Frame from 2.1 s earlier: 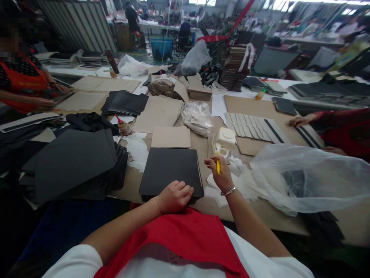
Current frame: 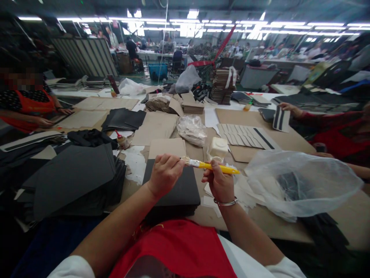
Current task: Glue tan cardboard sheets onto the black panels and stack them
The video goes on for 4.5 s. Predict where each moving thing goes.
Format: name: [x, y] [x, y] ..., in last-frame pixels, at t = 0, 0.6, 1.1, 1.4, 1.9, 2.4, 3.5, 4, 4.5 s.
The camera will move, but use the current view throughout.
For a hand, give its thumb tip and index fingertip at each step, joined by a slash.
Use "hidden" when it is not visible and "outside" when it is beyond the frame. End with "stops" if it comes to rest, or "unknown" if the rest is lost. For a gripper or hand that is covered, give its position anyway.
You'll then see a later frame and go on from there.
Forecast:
yellow-handled glue brush: [208, 166] [224, 166] [226, 168] [233, 168] [199, 158] [172, 161] [152, 178] [163, 156] [199, 159]
left hand: [183, 166]/[184, 164] [182, 155]/[184, 157] [213, 161]/[213, 161] [199, 154]/[199, 158] [92, 232]/[92, 224] [73, 233]/[72, 235] [182, 216]/[184, 195] [181, 206]/[185, 195] [182, 203]/[185, 194]
right hand: [213, 161]/[208, 163] [231, 161]/[227, 168] [234, 164]/[231, 172] [239, 165]/[236, 172] [204, 152]/[205, 160] [178, 157]/[178, 162] [148, 174]/[152, 177] [160, 152]/[164, 155] [194, 157]/[197, 159]

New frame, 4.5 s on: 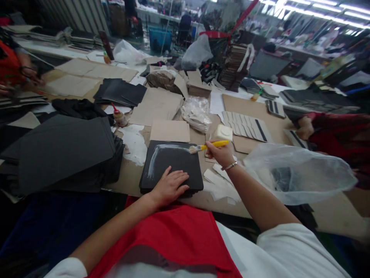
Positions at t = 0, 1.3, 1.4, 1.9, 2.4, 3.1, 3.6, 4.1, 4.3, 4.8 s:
yellow-handled glue brush: [209, 145] [190, 107] [188, 113] [166, 114] [200, 116] [223, 121] [224, 125] [227, 130] [222, 129] [215, 137]
tan cardboard sheet: [171, 130] [171, 130] [171, 130] [171, 130] [171, 130] [171, 130] [171, 130] [169, 126] [174, 107] [178, 126]
left hand: [187, 187]/[190, 178] [157, 124]/[158, 125] [154, 126]/[156, 128] unknown
right hand: [204, 142]/[206, 144] [181, 106]/[182, 107] [181, 109]/[182, 111] [160, 117]/[161, 118] [194, 117]/[194, 119] [218, 115]/[216, 116] [219, 118]/[216, 120] [222, 123]/[218, 124] [213, 122]/[212, 126] [208, 134]/[211, 133]

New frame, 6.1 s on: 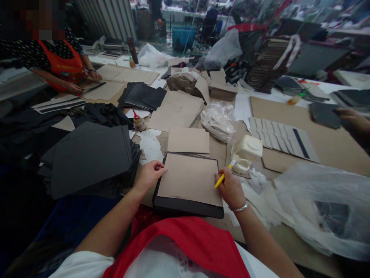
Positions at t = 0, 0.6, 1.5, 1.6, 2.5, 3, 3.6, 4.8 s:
yellow-handled glue brush: [225, 173] [226, 176] [221, 176] [223, 177] [210, 169] [188, 156] [254, 173] [233, 206]
left hand: [167, 169]/[164, 168] [169, 170]/[163, 169] [165, 169]/[162, 168] [166, 170]/[163, 169] [186, 183]/[184, 167] [185, 191]/[189, 183] [186, 193]/[188, 184] [188, 195]/[188, 184]
right hand: [216, 174]/[218, 174] [217, 177]/[219, 175] [213, 176]/[217, 173] [213, 176]/[217, 174] [200, 175]/[202, 169] [184, 150]/[185, 154] [251, 165]/[247, 166] [228, 209]/[226, 205]

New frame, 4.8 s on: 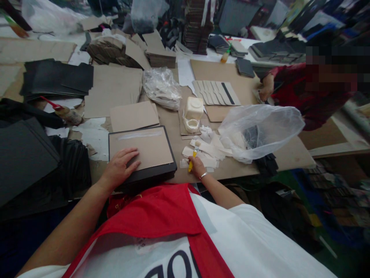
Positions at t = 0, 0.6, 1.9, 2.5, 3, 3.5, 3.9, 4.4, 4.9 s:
yellow-handled glue brush: [193, 158] [195, 144] [163, 121] [162, 120] [163, 118] [163, 130] [154, 130] [183, 114] [162, 120]
white paper strip: [192, 153] [175, 148] [132, 132] [132, 133] [133, 132] [133, 132] [133, 132] hidden hidden
black panel: [20, 162] [20, 162] [20, 162] [20, 162] [20, 162] [20, 162] outside [120, 148] [140, 154]
left hand: [139, 161]/[139, 154] [176, 153]/[174, 150] [113, 137]/[112, 144] [114, 137]/[111, 143] [113, 138]/[110, 143] [122, 151]/[115, 141] [35, 179]/[27, 168] [133, 178]/[140, 170] [162, 180]/[162, 162]
right hand: [189, 163]/[188, 160] [183, 148]/[187, 144] [154, 130]/[156, 126] [155, 129]/[156, 124] [157, 128]/[158, 123] [165, 139]/[157, 136] [145, 142]/[145, 136] [183, 110]/[179, 111] [158, 117]/[157, 119]

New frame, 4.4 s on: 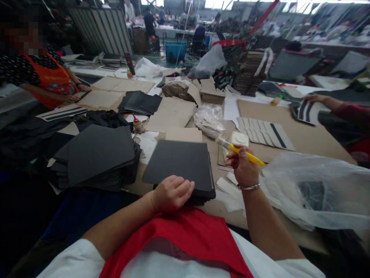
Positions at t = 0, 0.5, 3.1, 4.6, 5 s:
yellow-handled glue brush: [240, 151] [218, 151] hidden [243, 150] [225, 152]
black panel: [178, 164] [185, 175] stops
tan cardboard sheet: [184, 134] [184, 134] [184, 134] [191, 128] [171, 105]
left hand: [186, 192]/[193, 188] [202, 205]/[203, 186] [195, 142]/[191, 145] [186, 131]/[186, 130] [161, 113]/[157, 111]
right hand: [242, 148]/[234, 147] [216, 148]/[213, 149] unknown

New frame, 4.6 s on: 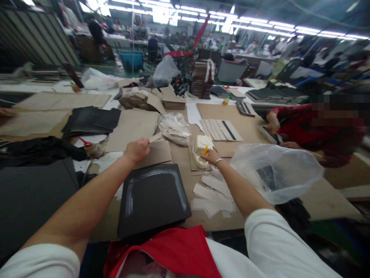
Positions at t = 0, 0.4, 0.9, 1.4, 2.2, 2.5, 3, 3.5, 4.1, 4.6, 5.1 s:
yellow-handled glue brush: [206, 151] [193, 157] stops
tan cardboard sheet: [151, 141] [116, 123] [143, 181] [150, 191] [148, 192] [147, 193] [151, 192] stops
left hand: [146, 146]/[147, 145] [104, 135]/[97, 133] [105, 198]/[108, 195] [119, 202]/[119, 205] [121, 204]/[119, 205] [122, 206]/[120, 208] [124, 205]/[121, 207] [125, 205]/[120, 207] [142, 190]/[144, 177] [148, 192]/[145, 178] [187, 218]/[191, 201]
right hand: [199, 157]/[203, 155] [200, 149]/[202, 148] [174, 178]/[180, 187] [174, 185]/[184, 193] [175, 184]/[184, 192] [177, 185]/[184, 194] [177, 185]/[183, 193] [175, 185]/[181, 191] [144, 194]/[141, 180] [176, 183]/[175, 172] [189, 162]/[192, 156]

